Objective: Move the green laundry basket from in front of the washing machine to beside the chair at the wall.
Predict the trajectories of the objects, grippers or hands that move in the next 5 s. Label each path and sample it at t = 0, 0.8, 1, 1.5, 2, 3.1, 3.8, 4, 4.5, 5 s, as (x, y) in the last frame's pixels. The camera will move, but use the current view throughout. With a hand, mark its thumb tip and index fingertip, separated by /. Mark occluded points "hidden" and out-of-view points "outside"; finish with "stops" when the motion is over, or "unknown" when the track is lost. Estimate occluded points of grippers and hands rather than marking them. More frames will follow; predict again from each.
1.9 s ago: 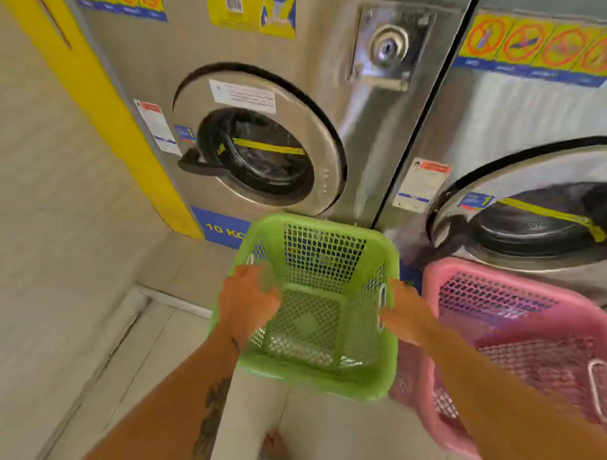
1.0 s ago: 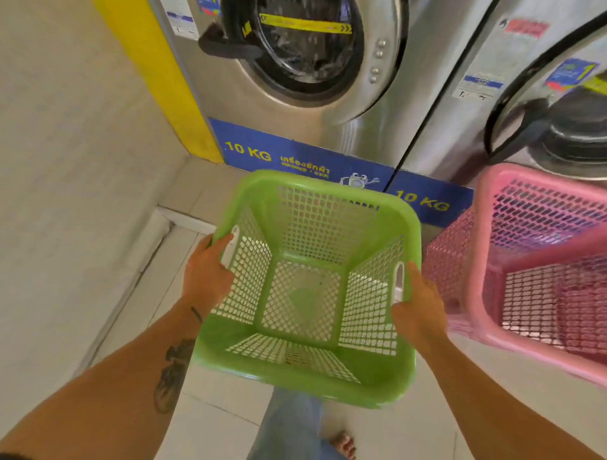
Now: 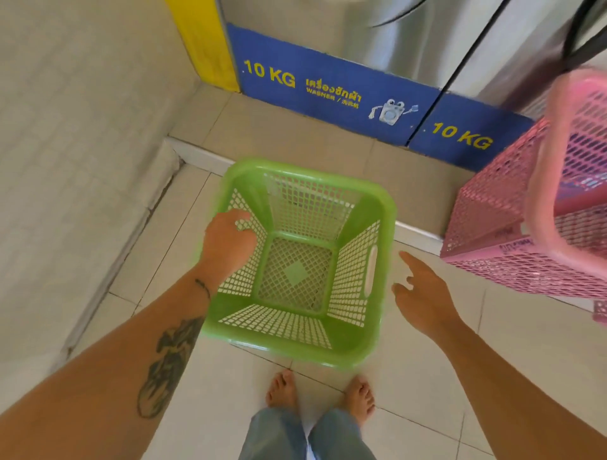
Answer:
pink plastic laundry basket: (541, 204) outside outside outside (512, 332) (492, 314) stops
left hand: (250, 236)/(255, 211) outside (561, 192)/(569, 150) (522, 269)/(543, 226) (439, 321)/(447, 290) outside outside outside outside outside
right hand: (401, 285)/(405, 249) outside outside outside outside outside outside outside outside outside

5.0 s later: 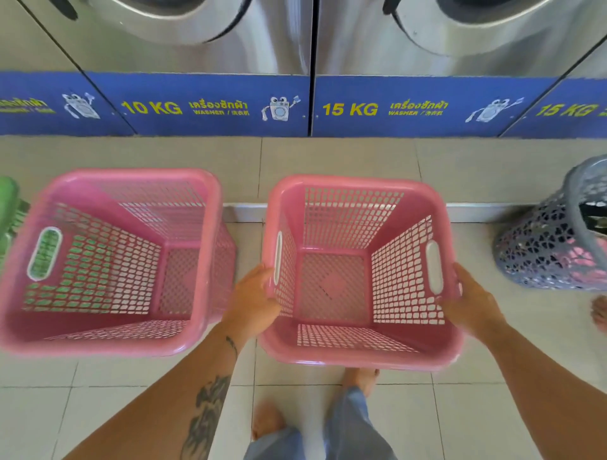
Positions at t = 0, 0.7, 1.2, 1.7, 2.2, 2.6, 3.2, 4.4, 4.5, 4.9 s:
green plastic laundry basket: (8, 213) (8, 213) (8, 213) (8, 213) outside outside outside hidden hidden hidden
pink plastic laundry basket: (353, 273) (369, 220) stops
left hand: (267, 305)/(275, 269) outside outside outside outside outside unknown
right hand: (444, 295)/(449, 266) (191, 230)/(178, 161) outside outside outside outside outside unknown

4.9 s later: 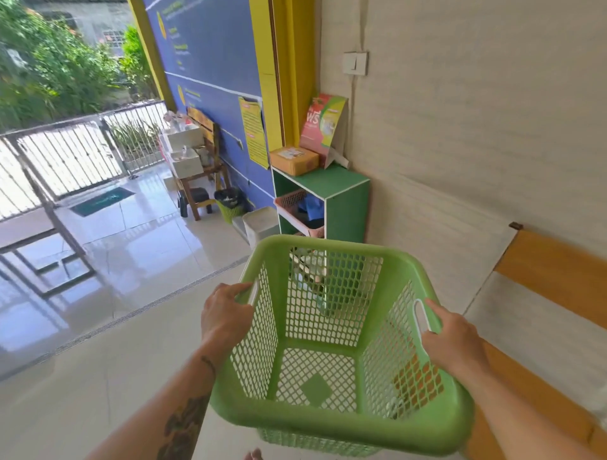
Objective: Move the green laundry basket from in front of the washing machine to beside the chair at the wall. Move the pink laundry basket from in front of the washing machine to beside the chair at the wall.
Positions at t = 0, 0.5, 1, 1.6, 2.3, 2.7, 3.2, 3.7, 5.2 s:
green plastic laundry basket: (334, 346) (339, 292) (358, 303) (359, 310) (378, 333) stops
left hand: (242, 307)/(251, 281) (292, 246)/(305, 235) (330, 268)/(334, 260) (329, 275)/(336, 271) (421, 257)/(436, 266) outside unknown
right hand: (430, 336)/(426, 299) (402, 311)/(417, 293) (386, 314)/(410, 309) (382, 323)/(404, 320) (450, 366)/(498, 371) unknown

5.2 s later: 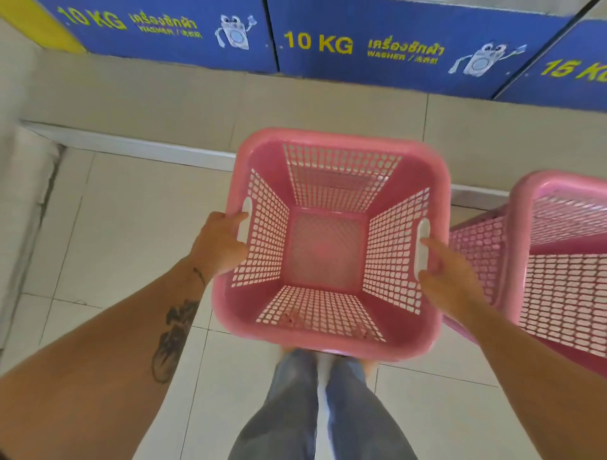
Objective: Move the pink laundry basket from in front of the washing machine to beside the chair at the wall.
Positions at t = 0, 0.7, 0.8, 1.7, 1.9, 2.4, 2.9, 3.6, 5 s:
pink plastic laundry basket: (330, 247) outside outside hidden hidden hidden hidden hidden hidden
left hand: (242, 248)/(242, 212) outside unknown
right hand: (425, 279)/(419, 239) (192, 436)/(64, 302) unknown

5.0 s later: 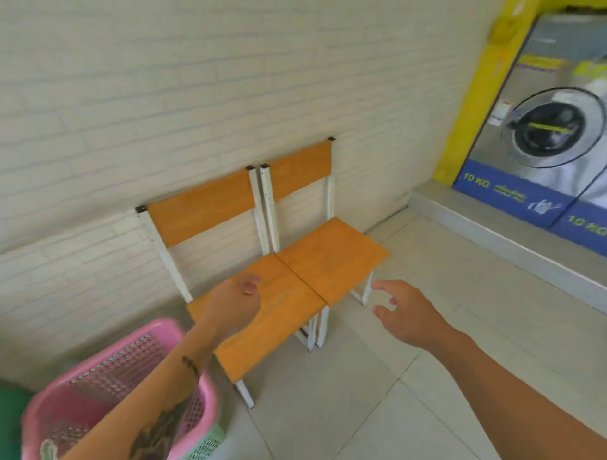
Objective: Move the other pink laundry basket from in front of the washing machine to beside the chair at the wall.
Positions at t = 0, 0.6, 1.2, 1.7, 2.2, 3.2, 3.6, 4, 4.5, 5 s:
pink plastic laundry basket: hidden outside outside outside outside outside outside outside (521, 231) (438, 279)
left hand: (251, 289)/(265, 282) (561, 216)/(578, 213) outside outside outside outside outside outside (548, 245)/(523, 227) (530, 355)/(487, 347)
right hand: (374, 306)/(370, 284) outside outside outside outside outside outside outside (520, 173)/(500, 165) (412, 200)/(385, 200)

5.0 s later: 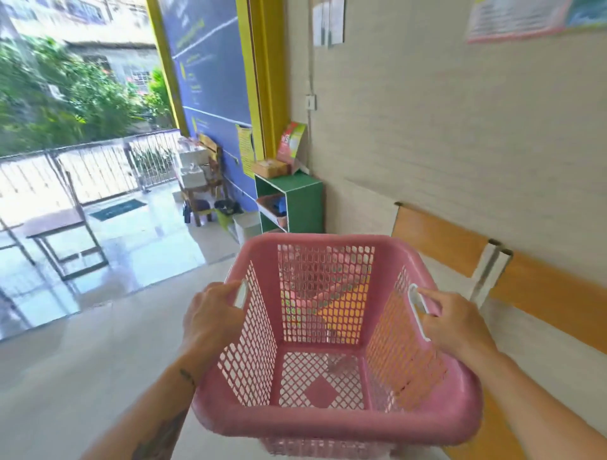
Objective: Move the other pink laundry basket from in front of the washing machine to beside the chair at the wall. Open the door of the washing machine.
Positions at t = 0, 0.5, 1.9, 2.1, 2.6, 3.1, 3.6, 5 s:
pink plastic laundry basket: (332, 343) (296, 238) (307, 249) (307, 252) (293, 225) (293, 225) hidden hidden
left hand: (233, 305)/(243, 277) (236, 203)/(245, 199) (291, 230)/(298, 231) (289, 233)/(296, 236) (311, 215)/(319, 219) (369, 250)/(381, 258) outside unknown
right hand: (426, 314)/(414, 289) (356, 223)/(356, 209) (325, 259)/(337, 260) (321, 256)/(332, 260) (329, 253)/(344, 252) (356, 335)/(400, 334) unknown

